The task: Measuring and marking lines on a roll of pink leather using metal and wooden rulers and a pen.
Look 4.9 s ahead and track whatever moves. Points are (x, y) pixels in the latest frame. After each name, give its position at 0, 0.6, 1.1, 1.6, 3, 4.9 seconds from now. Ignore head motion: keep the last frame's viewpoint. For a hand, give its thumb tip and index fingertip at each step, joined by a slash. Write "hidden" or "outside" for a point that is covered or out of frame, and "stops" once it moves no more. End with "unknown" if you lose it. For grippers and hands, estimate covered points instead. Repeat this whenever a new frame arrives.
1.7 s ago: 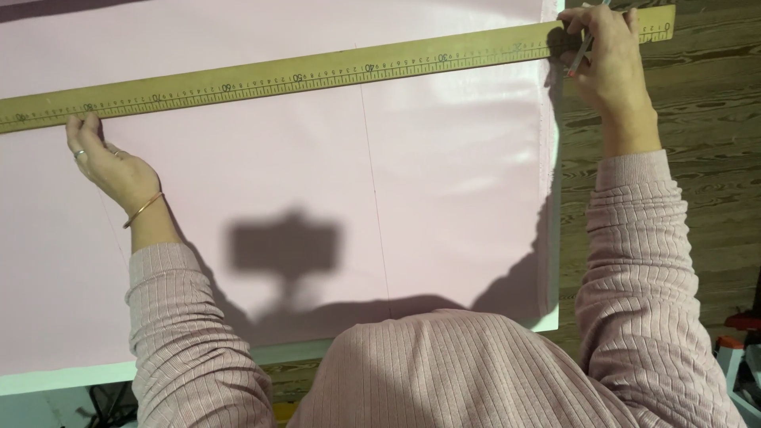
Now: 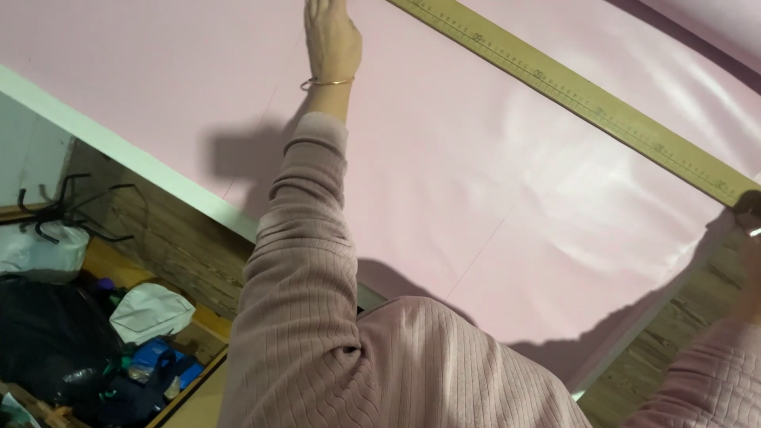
long wooden ruler: (541, 74) (549, 72) (554, 70) (562, 124) hidden outside
pen with red end: hidden hidden outside (742, 327) (739, 229) (664, 385)

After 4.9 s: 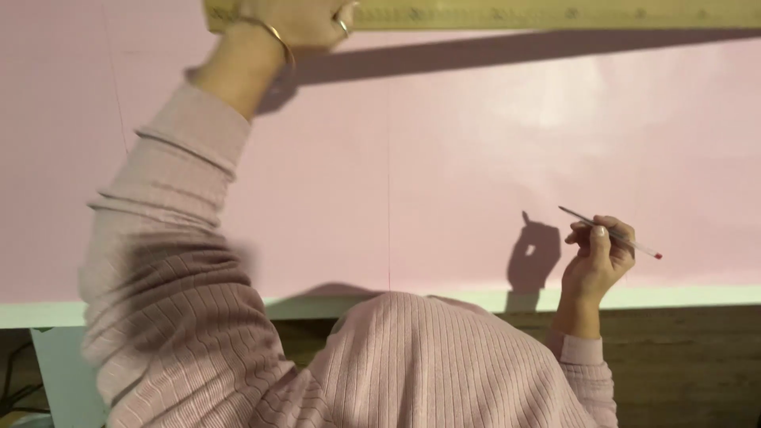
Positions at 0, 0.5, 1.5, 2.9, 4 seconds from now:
long wooden ruler: (594, 12) (449, 20) (185, 162) (117, 122) outside
pen with red end: (610, 232) (660, 229) (557, 197) (165, 115) hidden
left hand: (348, 18)/(340, 16) (311, 153)/(287, 137) (210, 272)/(195, 274) (151, 257)/(138, 253) (424, 20)/outside
right hand: (600, 223)/(600, 221) (640, 219)/(640, 212) (538, 193)/(531, 187) (355, 211)/(342, 199) (557, 226)/(559, 226)

